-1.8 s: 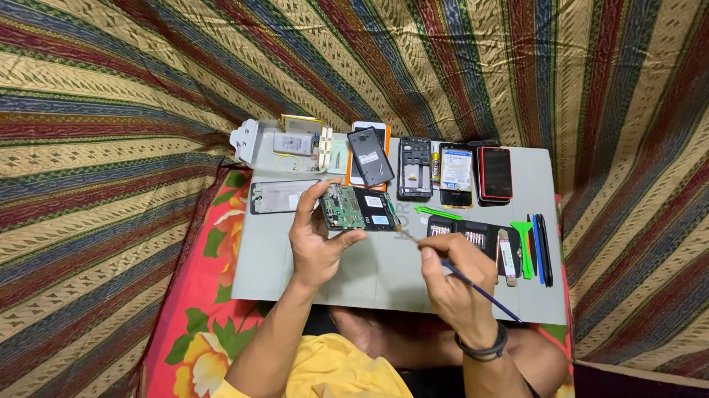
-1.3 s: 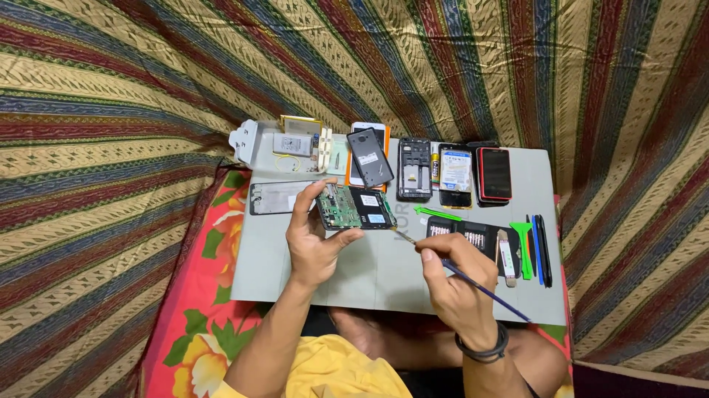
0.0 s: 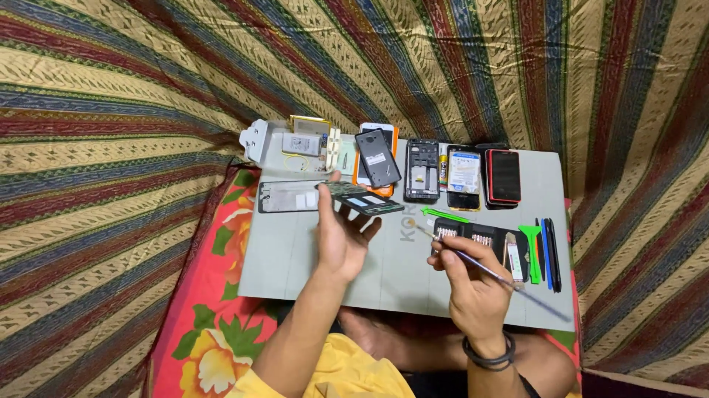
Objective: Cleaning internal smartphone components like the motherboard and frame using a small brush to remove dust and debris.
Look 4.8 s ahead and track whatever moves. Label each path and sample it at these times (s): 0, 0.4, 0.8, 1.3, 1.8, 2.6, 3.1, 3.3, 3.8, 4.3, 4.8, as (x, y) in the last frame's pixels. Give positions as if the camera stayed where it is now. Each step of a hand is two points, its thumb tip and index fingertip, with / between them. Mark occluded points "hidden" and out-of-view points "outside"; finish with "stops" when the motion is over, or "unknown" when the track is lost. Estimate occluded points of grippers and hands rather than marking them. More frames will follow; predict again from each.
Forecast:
opened smartphone with exposed green motherboard: (363, 199) (364, 204) (362, 205) (360, 208) (354, 206) (349, 205) (350, 207) (351, 210) (363, 225) (371, 232) (364, 229)
thin blue-handled brush: (485, 269) (473, 270) (478, 271) (484, 265) (496, 258) (479, 251) (469, 250) (470, 261) (482, 258) (478, 239) (468, 241)
left hand: (321, 190)/(338, 171) (322, 189)/(339, 170) (320, 190)/(337, 167) (319, 192)/(334, 166) (316, 193)/(328, 165) (313, 193)/(322, 166) (313, 194)/(320, 165) (318, 196)/(321, 165) (356, 208)/(367, 200) (372, 211)/(376, 202) (364, 209)/(365, 200)
right hand: (445, 256)/(448, 241) (418, 257)/(421, 241) (423, 255)/(426, 240) (432, 249)/(430, 236) (436, 250)/(432, 238) (430, 239)/(427, 230) (424, 242)/(419, 230) (419, 253)/(415, 242) (444, 256)/(442, 247) (430, 247)/(425, 244) (422, 252)/(415, 251)

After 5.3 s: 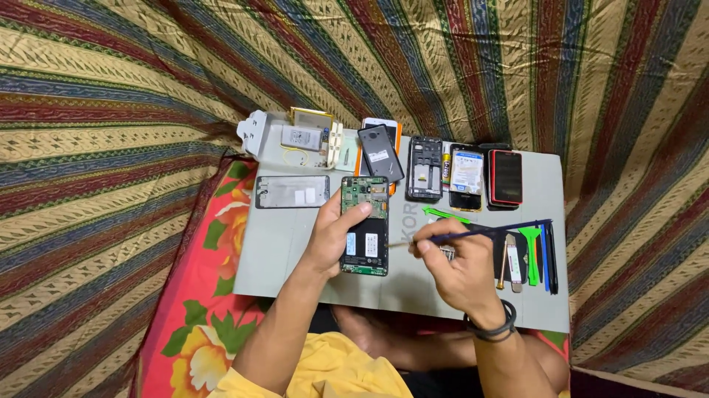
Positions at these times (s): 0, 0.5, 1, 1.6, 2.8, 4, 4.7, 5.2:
opened smartphone with exposed green motherboard: (364, 226) (367, 229) (375, 225) (376, 223) (385, 214) (377, 220) (380, 232) (380, 239)
thin blue-handled brush: (470, 233) (466, 220) (469, 236) (465, 230) (479, 242) (493, 234) (470, 240) (471, 242)
left hand: (367, 204)/(366, 197) (373, 211)/(371, 201) (385, 218)/(384, 200) (386, 218)/(387, 197) (385, 214)/(399, 200) (380, 221)/(382, 207) (387, 223)/(387, 214) (386, 225)/(387, 215)
right hand: (419, 241)/(413, 241) (427, 216)/(421, 216) (427, 210)/(419, 208) (431, 213)/(420, 215) (427, 221)/(418, 221) (445, 223)/(437, 222) (432, 219)/(423, 219) (428, 221)/(417, 223)

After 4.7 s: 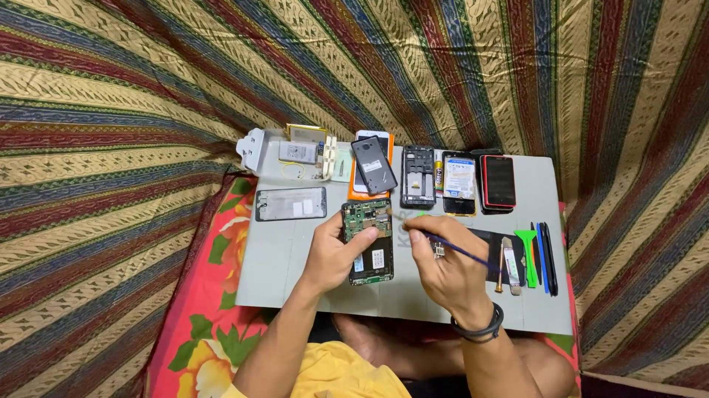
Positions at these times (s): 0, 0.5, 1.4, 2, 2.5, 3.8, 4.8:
opened smartphone with exposed green motherboard: (369, 241) (370, 248) (373, 236) (366, 234) (367, 229) (369, 222) (369, 222)
thin blue-handled brush: (452, 245) (452, 248) (468, 256) (473, 247) (457, 249) (418, 274) (416, 264)
left hand: (376, 232)/(376, 224) (375, 234)/(376, 225) (382, 240)/(384, 222) (371, 227)/(372, 218) (373, 214)/(370, 210) (358, 206)/(368, 203) (351, 207)/(364, 207)
right hand: (415, 227)/(406, 227) (410, 229)/(400, 231) (421, 235)/(413, 235) (432, 227)/(419, 227) (416, 241)/(409, 243) (380, 248)/(370, 247) (377, 243)/(366, 244)

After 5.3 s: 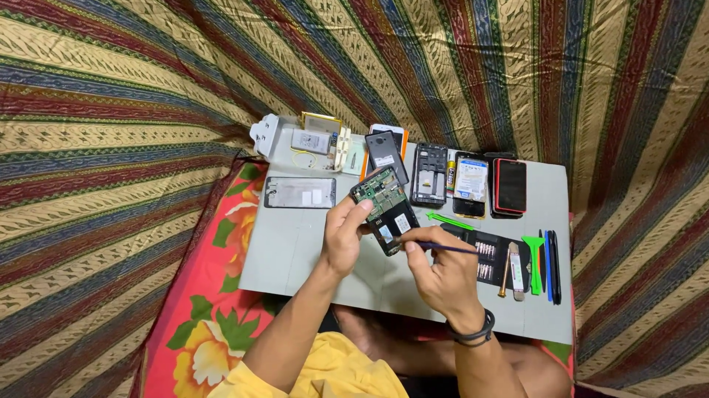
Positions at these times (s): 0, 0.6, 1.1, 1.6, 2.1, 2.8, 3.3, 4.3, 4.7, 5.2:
opened smartphone with exposed green motherboard: (385, 210) (376, 207) (371, 203) (368, 199) (364, 197) (362, 199) (367, 199) (371, 201) (404, 218) (398, 230)
thin blue-handled brush: (436, 245) (441, 252) (449, 263) (460, 268) (445, 273) (463, 268) (470, 276) (437, 272) (472, 232) (467, 236)
left hand: (372, 200)/(382, 203) (356, 198)/(364, 207) (356, 194)/(362, 212) (343, 199)/(357, 186) (339, 198)/(352, 188) (333, 193)/(345, 191) (340, 196)/(352, 192) (349, 192)/(363, 190) (363, 211)/(368, 186) (388, 224)/(394, 208)
right hand: (409, 241)/(398, 240) (413, 245)/(404, 244) (413, 242)/(404, 244) (425, 244)/(421, 236) (407, 262)/(403, 256) (426, 241)/(417, 241) (432, 247)/(428, 237) (425, 236)/(413, 228) (441, 205)/(461, 186) (465, 206)/(466, 187)

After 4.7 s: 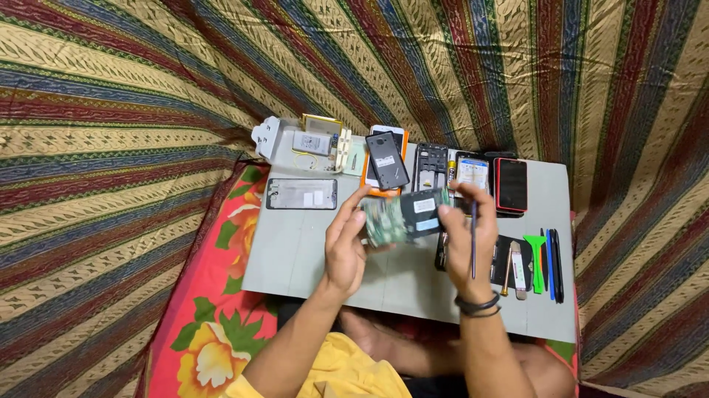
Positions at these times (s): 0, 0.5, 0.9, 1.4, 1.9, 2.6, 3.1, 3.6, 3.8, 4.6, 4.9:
opened smartphone with exposed green motherboard: (405, 217) (399, 229) (385, 218) (385, 219) (385, 216) (383, 213) (383, 212) (384, 216) (390, 220) (393, 224) (394, 226)
thin blue-handled brush: (474, 230) (469, 234) (493, 262) (487, 263) (489, 263) (491, 267) (489, 263) (478, 263) (455, 309) (444, 317) (443, 321)
left hand: (364, 211)/(369, 185) (389, 223)/(395, 207) (391, 222)/(381, 192) (394, 227)/(378, 190) (396, 227)/(379, 187) (394, 225)/(377, 186) (393, 223)/(376, 186) (382, 224)/(382, 191) (387, 228)/(391, 197) (392, 236)/(396, 203) (393, 238)/(399, 201)
right hand: (443, 203)/(463, 184) (467, 205)/(468, 185) (455, 241)/(431, 242) (450, 242)/(428, 245) (451, 243)/(428, 247) (451, 244)/(429, 246) (448, 246)/(427, 250) (467, 256)/(460, 243) (414, 291)/(442, 283) (397, 298)/(429, 297) (397, 301)/(428, 301)

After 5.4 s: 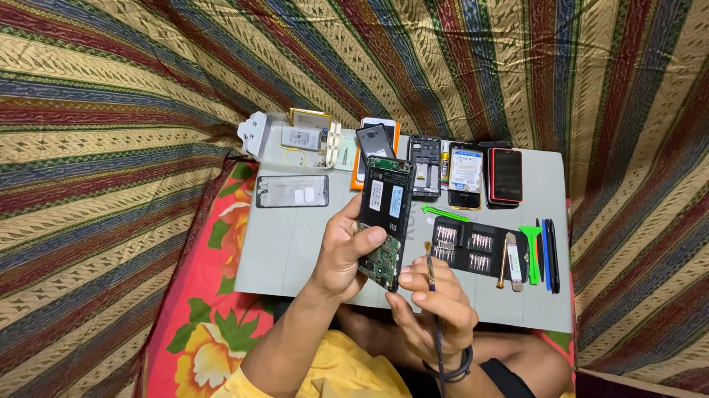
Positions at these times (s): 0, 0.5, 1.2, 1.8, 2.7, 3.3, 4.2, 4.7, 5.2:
opened smartphone with exposed green motherboard: (384, 221) (357, 204) (323, 217) (402, 213) (477, 200) (468, 200) (456, 198) (456, 198) (443, 204)
thin blue-handled brush: (435, 316) (432, 268) (426, 272) (423, 274) (473, 270) (465, 268) (455, 265) (453, 266) (444, 270)
left hand: (383, 237)/(387, 199) (364, 213)/(345, 180) (328, 223)/(310, 199) (409, 220)/(393, 194) (410, 297)/(404, 250) (388, 266)/(369, 226) (403, 259)/(383, 221) (403, 241)/(377, 208) (348, 202)/(342, 205)
right hand: (390, 297)/(419, 298) (431, 237)/(425, 219) (441, 229)/(436, 222) (410, 237)/(408, 234) (478, 226)/(473, 229) (469, 225)/(466, 227) (457, 222)/(454, 224) (458, 222)/(453, 225) (445, 228)/(443, 229)

